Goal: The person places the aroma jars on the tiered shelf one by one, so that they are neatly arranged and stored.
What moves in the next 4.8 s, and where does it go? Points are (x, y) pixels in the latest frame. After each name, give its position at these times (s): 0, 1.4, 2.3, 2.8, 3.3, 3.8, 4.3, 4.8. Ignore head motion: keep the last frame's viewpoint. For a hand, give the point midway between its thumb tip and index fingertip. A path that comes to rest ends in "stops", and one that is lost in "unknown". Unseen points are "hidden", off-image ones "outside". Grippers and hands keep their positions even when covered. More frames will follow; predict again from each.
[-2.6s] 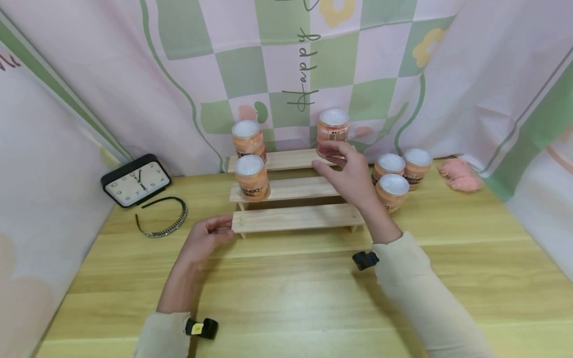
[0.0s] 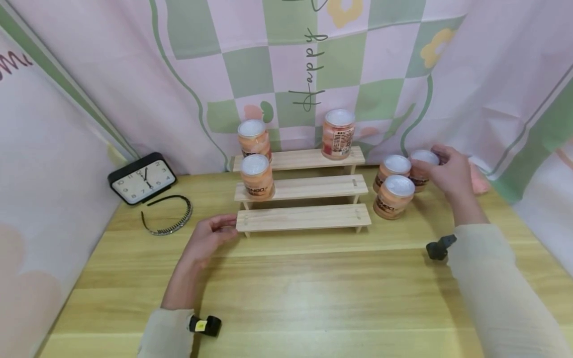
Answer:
orange aroma jar with silver lid: (422, 168) (431, 160) (430, 149) (409, 152) (385, 157) (367, 163) (354, 167) (344, 168)
right hand: (436, 152) (446, 147) (446, 134) (424, 136) (399, 142) (380, 149) (366, 155) (354, 156)

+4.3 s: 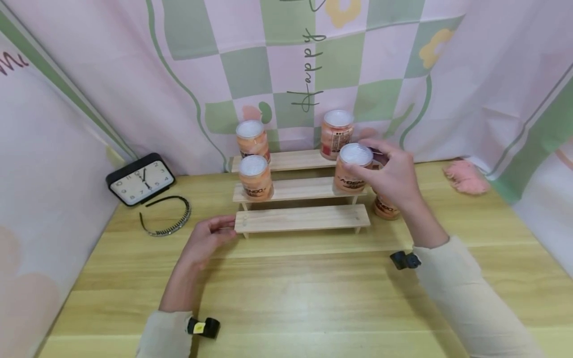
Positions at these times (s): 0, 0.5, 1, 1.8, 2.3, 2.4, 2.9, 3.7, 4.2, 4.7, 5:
orange aroma jar with silver lid: (353, 168) (342, 168) stops
right hand: (365, 156) (353, 156) (348, 157) (350, 157) (370, 162) (375, 163) (394, 171) (405, 183) stops

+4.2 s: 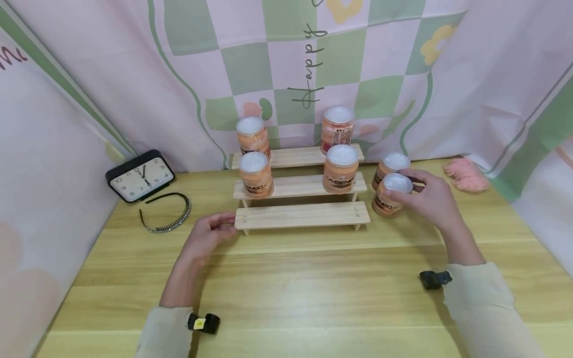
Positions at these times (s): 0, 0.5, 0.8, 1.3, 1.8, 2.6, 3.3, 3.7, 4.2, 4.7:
orange aroma jar with silver lid: (391, 195) (391, 192) (390, 192) (383, 194) (366, 199) (343, 205) (309, 210) (291, 208) (269, 209) (259, 210)
right hand: (404, 183) (405, 180) (404, 180) (393, 180) (379, 185) (353, 194) (317, 200) (298, 200) (274, 202) (264, 204)

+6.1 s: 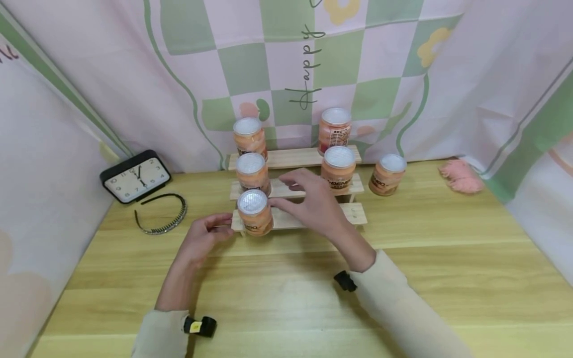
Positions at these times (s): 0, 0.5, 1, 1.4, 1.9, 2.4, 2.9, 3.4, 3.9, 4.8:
right hand: (286, 193) (337, 165) (365, 157) (377, 157) (396, 152) (401, 156) (400, 159) (401, 159) (400, 159) (397, 163)

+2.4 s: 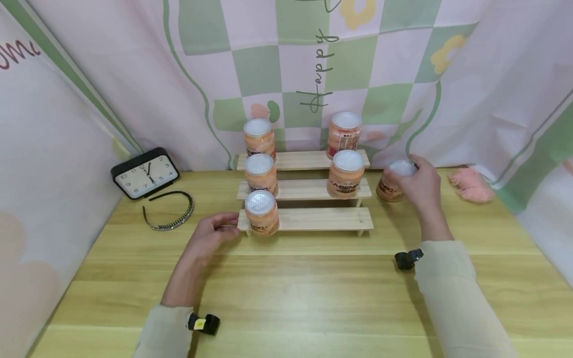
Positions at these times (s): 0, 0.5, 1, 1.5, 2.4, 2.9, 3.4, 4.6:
orange aroma jar with silver lid: (395, 181) (396, 181) (397, 180) (397, 178) (396, 181) (386, 186) (374, 193) hidden
right hand: (410, 161) (410, 165) (410, 165) (409, 165) (406, 168) (397, 173) (384, 180) unknown

